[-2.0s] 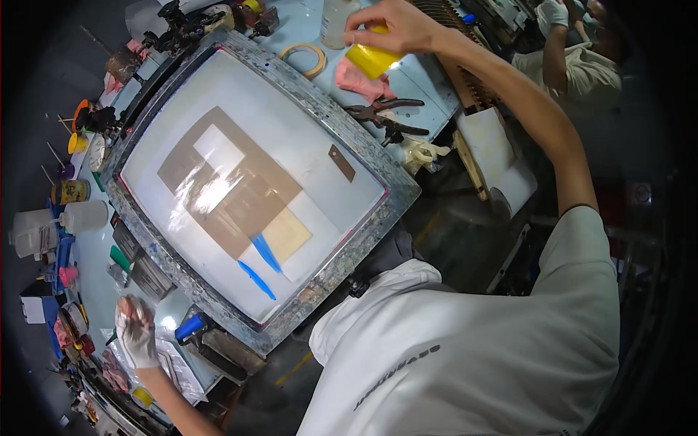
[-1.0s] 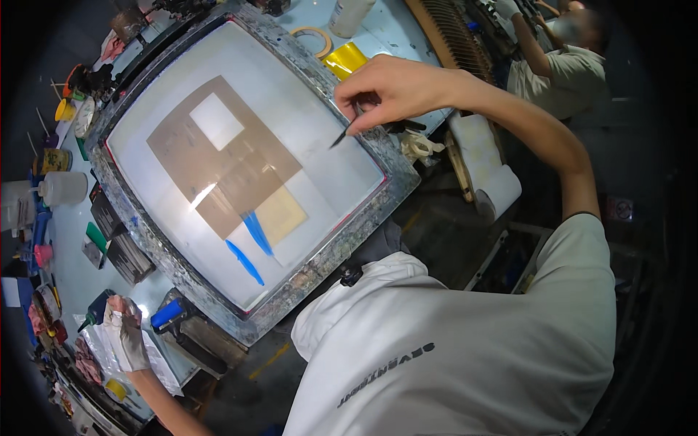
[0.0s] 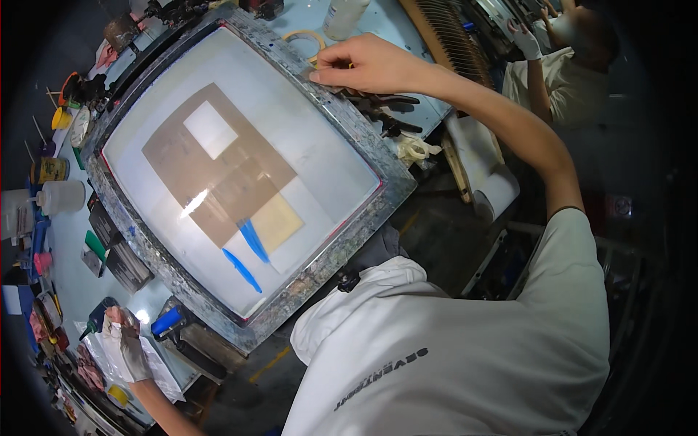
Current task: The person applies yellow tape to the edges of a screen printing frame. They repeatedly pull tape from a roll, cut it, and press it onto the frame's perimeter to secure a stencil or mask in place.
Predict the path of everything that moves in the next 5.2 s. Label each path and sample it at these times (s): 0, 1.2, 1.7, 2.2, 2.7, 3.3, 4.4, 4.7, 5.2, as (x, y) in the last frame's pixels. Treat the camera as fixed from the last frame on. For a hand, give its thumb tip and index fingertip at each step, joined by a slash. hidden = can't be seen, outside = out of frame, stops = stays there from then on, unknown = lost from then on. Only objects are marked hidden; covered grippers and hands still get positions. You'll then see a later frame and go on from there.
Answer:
flat metal cutting blade: (332, 88) (292, 51) hidden hidden hidden hidden hidden hidden hidden
left hand: (111, 311)/(116, 316) (103, 325)/(113, 338) (178, 377)/(193, 374) (290, 318)/(307, 306) (290, 313)/(308, 303) (292, 312)/(307, 302) (301, 310)/(311, 296) stops
right hand: (315, 83)/(339, 82) (287, 52)/(293, 38) (188, 32)/(186, 39) (119, 119)/(125, 114) stops

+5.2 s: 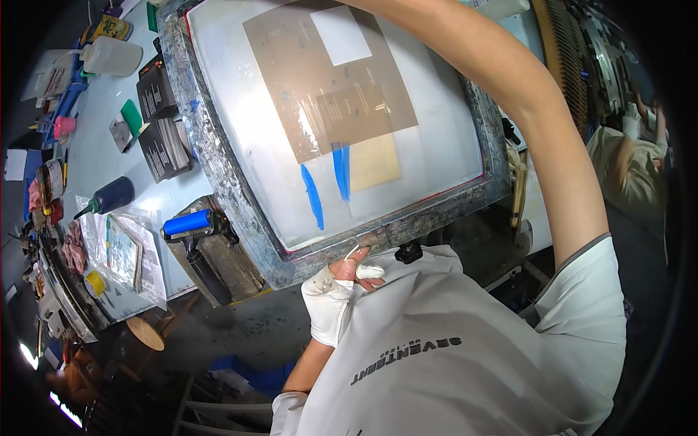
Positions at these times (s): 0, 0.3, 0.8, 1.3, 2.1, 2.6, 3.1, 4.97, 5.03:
left hand: (349, 260)/(361, 250) (346, 258)/(359, 252) (347, 258)/(361, 255) (348, 258)/(363, 250) (361, 283)/(376, 279) (345, 260)/(358, 253) (345, 257)/(359, 255) (347, 258)/(366, 248) (346, 258)/(364, 248)
right hand: outside outside outside outside outside outside outside (287, 145)/(242, 92) (295, 158)/(248, 105)

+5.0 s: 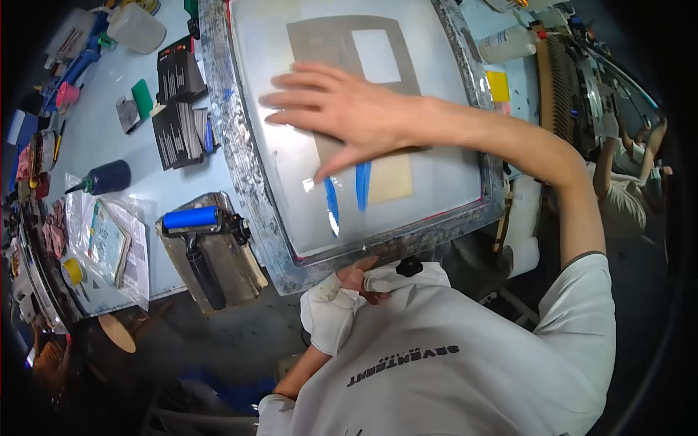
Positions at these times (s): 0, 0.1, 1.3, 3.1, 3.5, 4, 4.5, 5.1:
yellow tape roll: (497, 86) (497, 86) (494, 100) (509, 185) (510, 184) (508, 183) (508, 183) (506, 202)
left hand: (354, 269)/(368, 261) (353, 269)/(367, 261) (404, 225)/(435, 187) (309, 257)/(318, 248) (306, 282)/(325, 267) (348, 152)/(382, 113) (399, 203)/(435, 175) (451, 214)/(438, 176)
right hand: (308, 152)/(272, 93) (314, 166)/(276, 107) (480, 88)/(471, 71) (503, 192)/(503, 163) (504, 189)/(504, 159) (502, 186)/(502, 157) (502, 187)/(502, 159) (501, 206)/(488, 178)

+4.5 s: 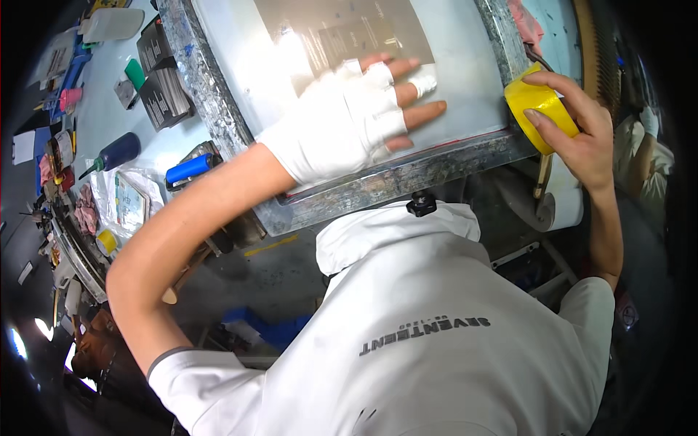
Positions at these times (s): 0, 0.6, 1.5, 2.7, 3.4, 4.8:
yellow tape roll: (540, 110) (529, 129) (530, 28) stops
flat metal cutting blade: hidden hidden outside (521, 64) stops
left hand: (402, 128)/(442, 93) (454, 137)/(436, 90) (281, 83)/(265, 94) (243, 32)/(225, 43) outside outside
right hand: (533, 115)/(529, 78) (523, 132)/(503, 93) outside outside outside outside

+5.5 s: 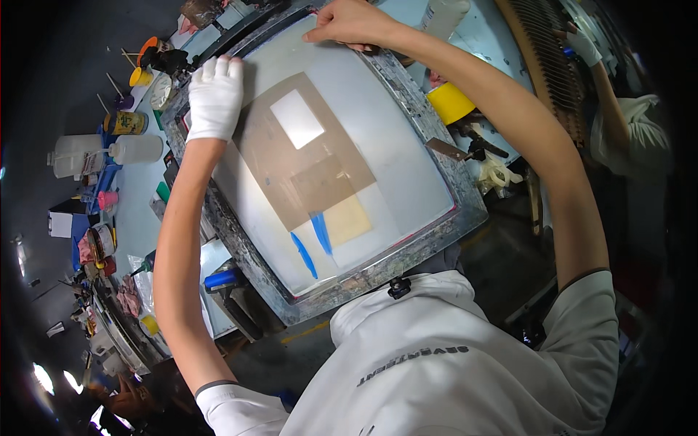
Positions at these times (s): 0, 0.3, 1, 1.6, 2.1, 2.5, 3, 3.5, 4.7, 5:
yellow tape roll: (450, 102) (450, 102) (485, 118) (486, 69) (445, 93) stops
flat metal cutting blade: (447, 149) (447, 149) (447, 149) (447, 149) (453, 153) (410, 104) (408, 96) (397, 76) (393, 62) (393, 62)
left hand: (232, 74)/(236, 59) (319, 26)/(315, 17) (262, 133)/(265, 115) (177, 234)/(179, 243) (194, 241)/(197, 259) (191, 244)/(193, 261) (186, 244)/(189, 262) (169, 255)/(171, 268) (417, 258)/(434, 234) (411, 257)/(433, 233)
right hand: (312, 36)/(334, 41) (326, 5)/(341, 24) (452, 109)/(441, 101) (470, 50)/(474, 45) (444, 137)/(465, 125) (404, 96)/(428, 99) (407, 95)/(427, 93) (385, 67)/(392, 55) (285, 27)/(287, 23) (281, 32)/(284, 23)

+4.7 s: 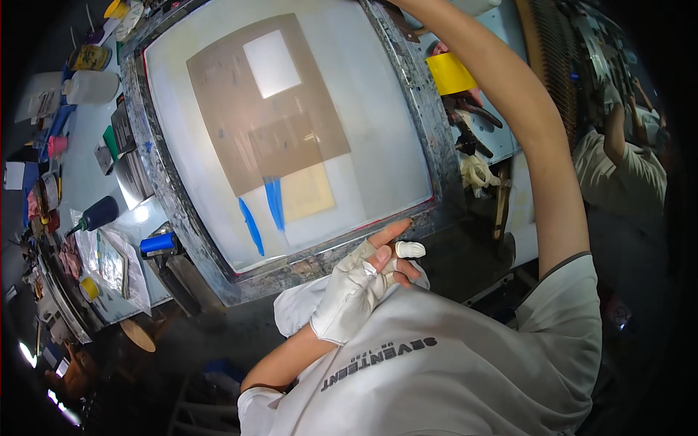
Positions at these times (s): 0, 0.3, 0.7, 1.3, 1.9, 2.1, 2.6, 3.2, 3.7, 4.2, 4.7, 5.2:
yellow tape roll: (452, 72) (452, 72) (452, 72) (452, 72) (452, 72) (452, 72) (493, 96) (493, 87) (457, 92) stops
flat metal cutting blade: (404, 24) (404, 24) (404, 24) (404, 24) (404, 24) (404, 24) (404, 24) (404, 24) (425, 58) (422, 73) (400, 33) (398, 37)
left hand: (383, 250)/(403, 223) (377, 247)/(402, 222) (375, 245)/(403, 222) (376, 245)/(405, 222) (405, 332)/(428, 298) (347, 91)/(351, 32) (384, 210)/(394, 150) (218, 178)/(210, 191) (225, 170)/(213, 182) (224, 169)/(213, 179) (211, 168)/(204, 179) (199, 220)/(201, 234)
right hand: outside outside outside (281, 4)/outside (399, 251)/(374, 212) (438, 54)/(425, 14) (464, 85)/(458, 66) (473, 50)/(470, 45) (409, 40)/(433, 54) (418, 80)/(439, 88) (401, 22)/(409, 17) (387, 133)/(407, 141)

